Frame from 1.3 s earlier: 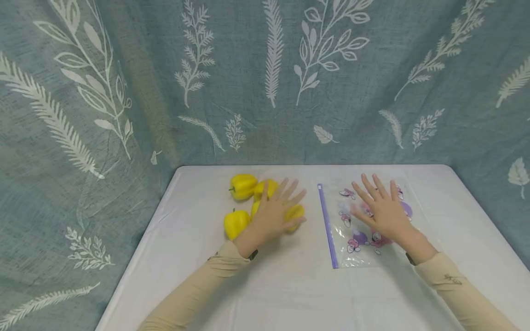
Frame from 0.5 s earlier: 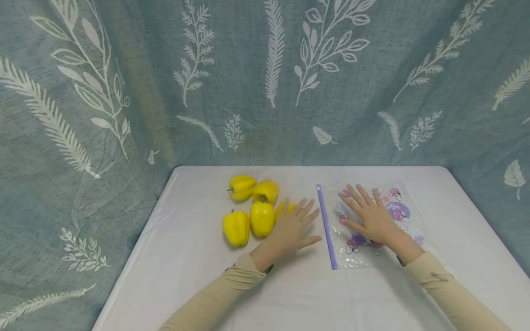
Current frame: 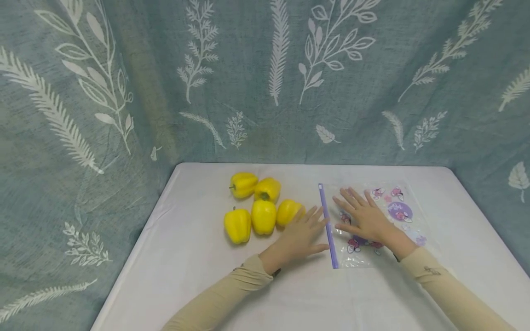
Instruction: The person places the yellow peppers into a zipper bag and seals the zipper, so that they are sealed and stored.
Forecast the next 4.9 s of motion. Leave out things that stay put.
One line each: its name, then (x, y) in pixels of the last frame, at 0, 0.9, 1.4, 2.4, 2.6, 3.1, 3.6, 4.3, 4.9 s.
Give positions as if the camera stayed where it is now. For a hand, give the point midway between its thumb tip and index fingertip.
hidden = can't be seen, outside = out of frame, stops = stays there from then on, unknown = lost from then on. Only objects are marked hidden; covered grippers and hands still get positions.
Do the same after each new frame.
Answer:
left hand: (316, 230) (316, 243) unknown

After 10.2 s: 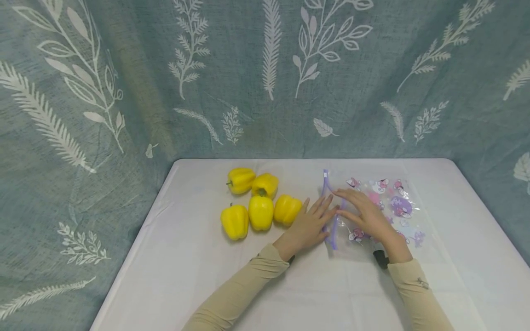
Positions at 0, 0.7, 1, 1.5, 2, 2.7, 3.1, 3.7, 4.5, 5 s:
yellow bell pepper: (234, 222) (234, 222) (234, 222) (234, 222) (234, 222) (234, 222) (234, 222) (234, 221) (235, 213) (245, 211)
left hand: (321, 218) (319, 218) (314, 217) (295, 214) (274, 209) (251, 211) (240, 213) (234, 216) (232, 210) (243, 208)

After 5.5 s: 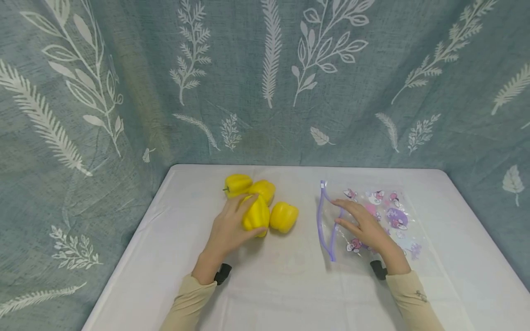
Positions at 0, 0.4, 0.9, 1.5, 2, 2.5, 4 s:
yellow bell pepper: (255, 214) (266, 215) (279, 216) (294, 216) (308, 221) (318, 227) (321, 227)
left hand: (252, 211) (264, 212) (276, 212) (290, 214) (303, 219) (311, 225) (313, 228)

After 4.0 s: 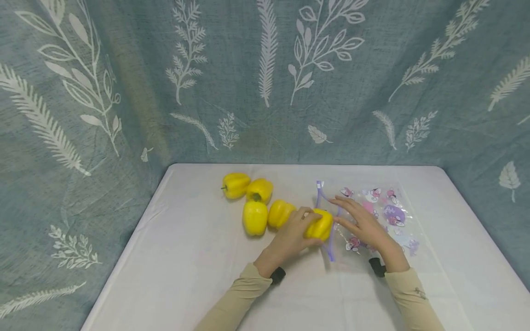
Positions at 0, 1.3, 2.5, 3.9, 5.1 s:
yellow bell pepper: (319, 225) (331, 230) (341, 231) (345, 233) (345, 233)
left hand: (310, 226) (311, 224) (319, 226) (317, 226) (275, 219)

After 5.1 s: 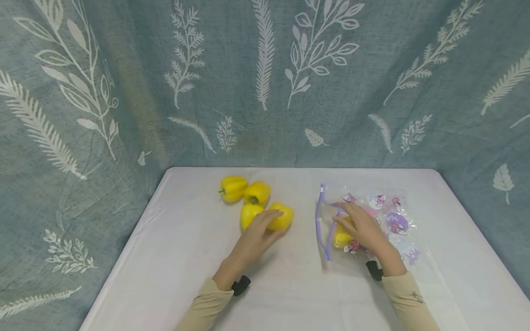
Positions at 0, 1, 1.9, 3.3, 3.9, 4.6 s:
yellow bell pepper: (253, 219) (251, 221) (249, 218) (252, 217) (258, 215) (276, 214)
left hand: (272, 221) (247, 220) (243, 216) (244, 215) (250, 212) (266, 211)

